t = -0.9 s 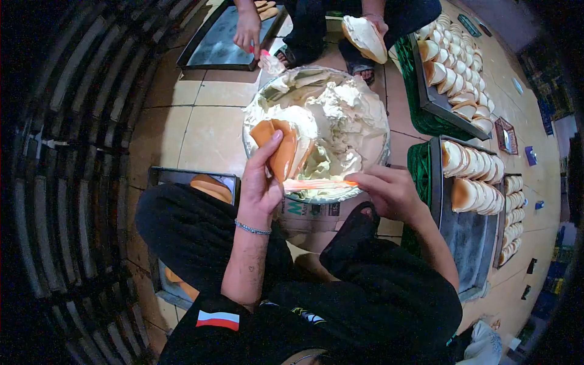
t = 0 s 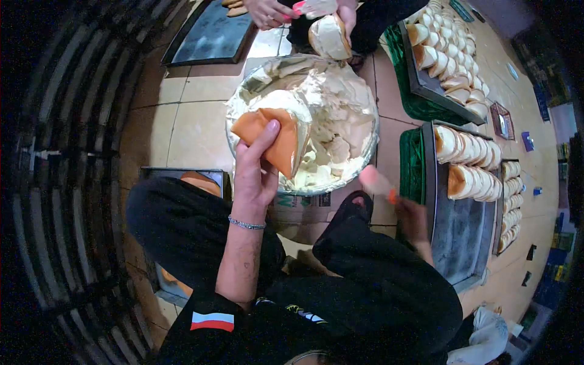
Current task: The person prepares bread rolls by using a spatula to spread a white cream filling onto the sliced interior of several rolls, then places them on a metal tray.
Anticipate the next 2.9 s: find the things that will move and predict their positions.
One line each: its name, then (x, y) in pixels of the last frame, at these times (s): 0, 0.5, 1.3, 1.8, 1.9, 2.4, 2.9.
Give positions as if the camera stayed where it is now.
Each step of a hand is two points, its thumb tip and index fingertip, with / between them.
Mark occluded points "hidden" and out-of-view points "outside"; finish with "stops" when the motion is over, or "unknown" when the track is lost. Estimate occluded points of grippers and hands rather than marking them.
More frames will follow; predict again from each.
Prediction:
bunch of cream-filled bread rolls: (276, 133) (278, 139) (274, 131) (260, 135) (265, 133) (303, 170) (287, 157)
orange-handled spatula: (383, 189) (313, 190) (289, 184) (298, 154) (278, 192) (347, 112) (371, 155)
left hand: (269, 126)/(271, 117) (274, 128)/(278, 121) (301, 140)/(260, 113) (291, 142)/(245, 119) (291, 140)/(245, 119) (289, 188)/(289, 136) (266, 156)/(278, 127)
right hand: (392, 203)/(389, 197) (359, 192)/(344, 178) (339, 201)/(323, 181) (320, 197)/(314, 178) (321, 206)/(312, 189) (388, 128)/(382, 119) (409, 155)/(401, 141)

